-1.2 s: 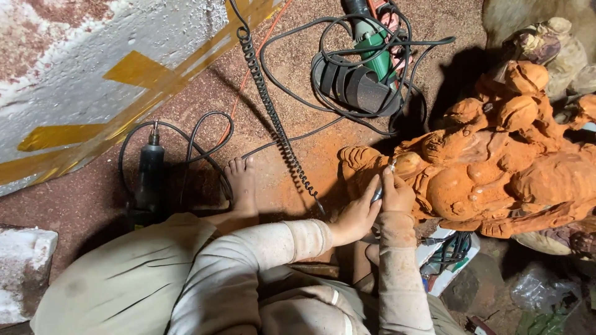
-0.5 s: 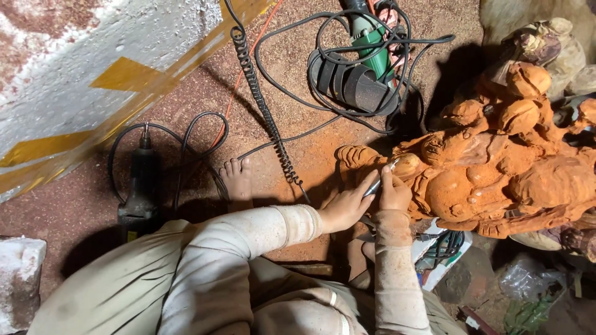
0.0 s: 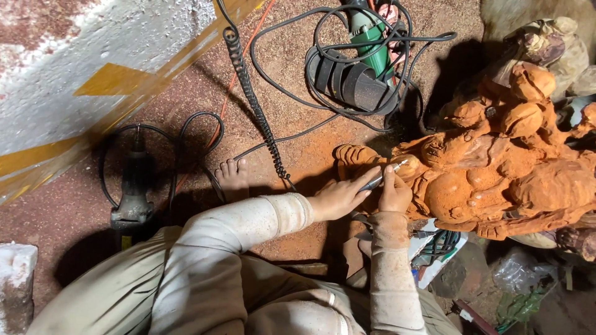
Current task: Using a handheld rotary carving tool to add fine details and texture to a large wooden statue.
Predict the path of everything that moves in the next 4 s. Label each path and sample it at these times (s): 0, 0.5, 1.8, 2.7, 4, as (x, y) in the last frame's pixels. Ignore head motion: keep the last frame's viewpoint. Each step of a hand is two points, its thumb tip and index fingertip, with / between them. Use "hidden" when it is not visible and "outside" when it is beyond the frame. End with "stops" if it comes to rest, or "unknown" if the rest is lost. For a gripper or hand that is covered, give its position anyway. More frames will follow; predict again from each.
slim metal rotary carving tool: (376, 180) (376, 178) (374, 169) (382, 165) (368, 175)
left hand: (365, 192)/(377, 168) (365, 187)/(380, 165) (363, 179)/(379, 159) (374, 170)/(396, 159) (357, 180)/(379, 171)
right hand: (390, 166)/(381, 183) (393, 165)/(382, 174) (390, 161)/(380, 171) (410, 155)/(393, 158) (389, 166)/(372, 165)

